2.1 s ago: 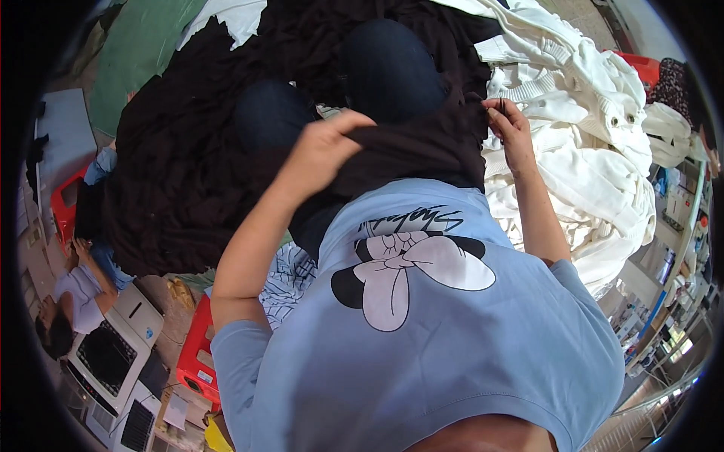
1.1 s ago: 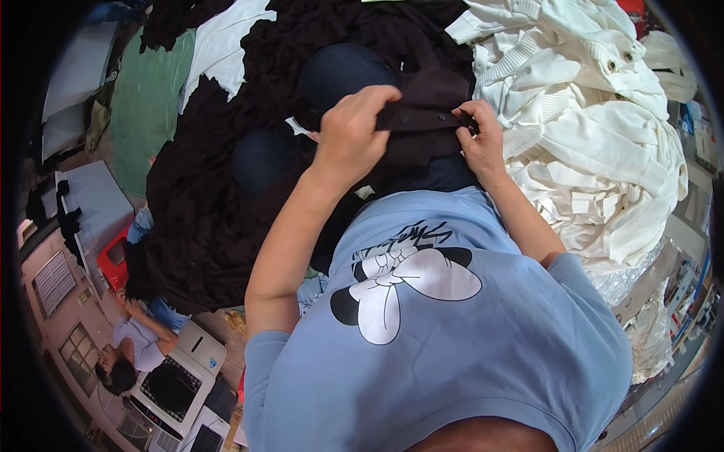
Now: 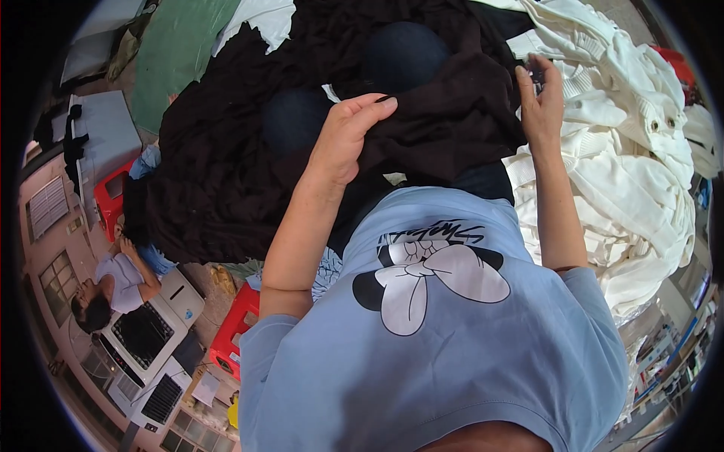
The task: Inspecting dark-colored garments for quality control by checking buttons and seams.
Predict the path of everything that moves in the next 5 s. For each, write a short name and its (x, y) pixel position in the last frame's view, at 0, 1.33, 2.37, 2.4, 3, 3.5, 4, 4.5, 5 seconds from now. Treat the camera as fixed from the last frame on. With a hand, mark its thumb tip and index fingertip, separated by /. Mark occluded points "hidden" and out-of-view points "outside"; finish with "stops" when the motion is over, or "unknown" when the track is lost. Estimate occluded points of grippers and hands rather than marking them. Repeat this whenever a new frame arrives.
dark brown buttoned cardigan: (441, 124) (423, 138) (436, 144) (436, 145) (429, 145) stops
small black thread snips: (536, 77) (435, 106) (471, 102) (470, 103) (465, 99) stops
left hand: (390, 105)/(404, 104) (400, 103)/(409, 104) (439, 101)/(435, 88) (439, 101)/(435, 89) (445, 99)/(446, 91) (444, 100)/(445, 92) stops
right hand: (517, 69)/(522, 59) (430, 114)/(433, 101) (472, 114)/(476, 99) (472, 114)/(476, 99) (465, 108)/(467, 93) stops

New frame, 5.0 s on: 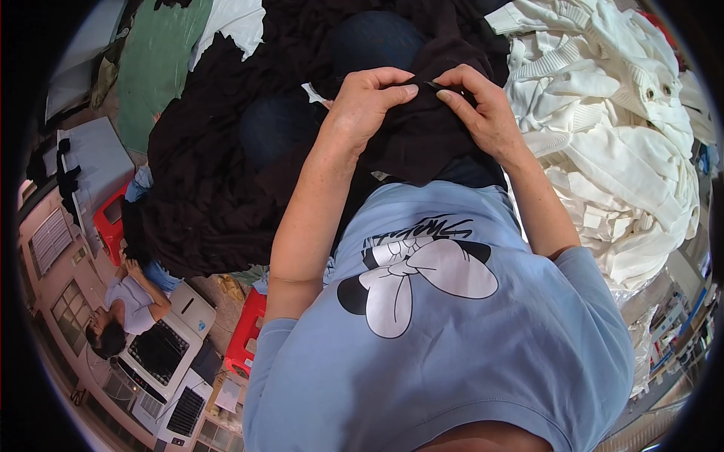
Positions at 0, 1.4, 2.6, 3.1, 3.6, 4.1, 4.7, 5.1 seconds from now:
dark brown buttoned cardigan: (419, 133) (415, 133) (423, 110) (313, 121) (214, 148) stops
small black thread snips: (440, 86) (436, 84) (519, 97) (520, 87) (476, 59) (483, 71) (491, 87) (496, 98)
left hand: (414, 91)/(416, 81) (416, 82)/(419, 77) (435, 146)/(446, 130) unknown
right hand: (441, 94)/(440, 82) (439, 95)/(442, 80) (517, 76)/(507, 68) (525, 59)/(515, 57) (475, 56)/(466, 51) (466, 89)/(468, 67) (482, 94)/(481, 73) (489, 109)/(486, 84)

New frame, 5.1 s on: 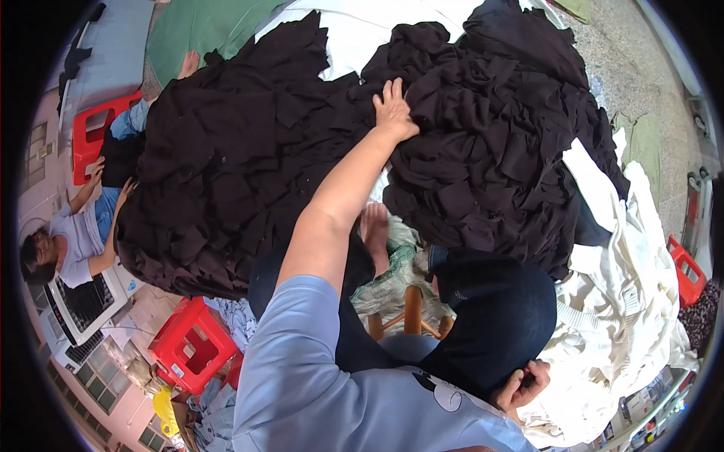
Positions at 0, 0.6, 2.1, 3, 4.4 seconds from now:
dark brown buttoned cardigan: (458, 102) (452, 94) outside (394, 389) (369, 440)
small black thread snips: (527, 377) (525, 386) (566, 353) (481, 384) outside
left hand: (413, 129)/(404, 94) (416, 85)/(421, 54) unknown
right hand: (516, 375)/(531, 365) (515, 378)/(527, 373) (563, 348)/(567, 343) (472, 386)/(477, 375) outside

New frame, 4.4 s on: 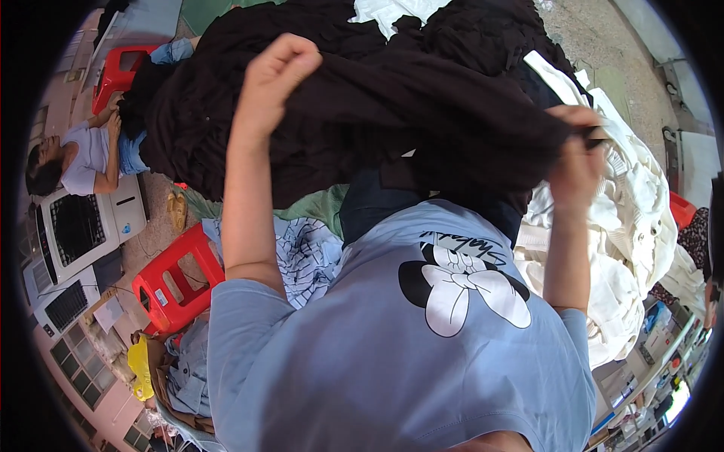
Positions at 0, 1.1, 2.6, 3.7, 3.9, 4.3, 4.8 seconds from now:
dark brown buttoned cardigan: (424, 113) (426, 117) (439, 125) (429, 127) (428, 125) (428, 126) (448, 110)
small black thread snips: (592, 138) (451, 169) (527, 129) (491, 114) (487, 114) (474, 117) (469, 168)
left hand: (315, 59)/(317, 58) (333, 63)/(345, 54) (361, 114)/(363, 112) (356, 126)/(359, 86) (356, 123)/(360, 90) (353, 117)/(353, 85) (443, 124)/(451, 133)
right hand: (563, 137)/(561, 120) (459, 179)/(455, 163) (523, 136)/(520, 120) (478, 133)/(475, 123) (471, 128)/(463, 116) (459, 134)/(461, 119) (473, 159)/(470, 142)

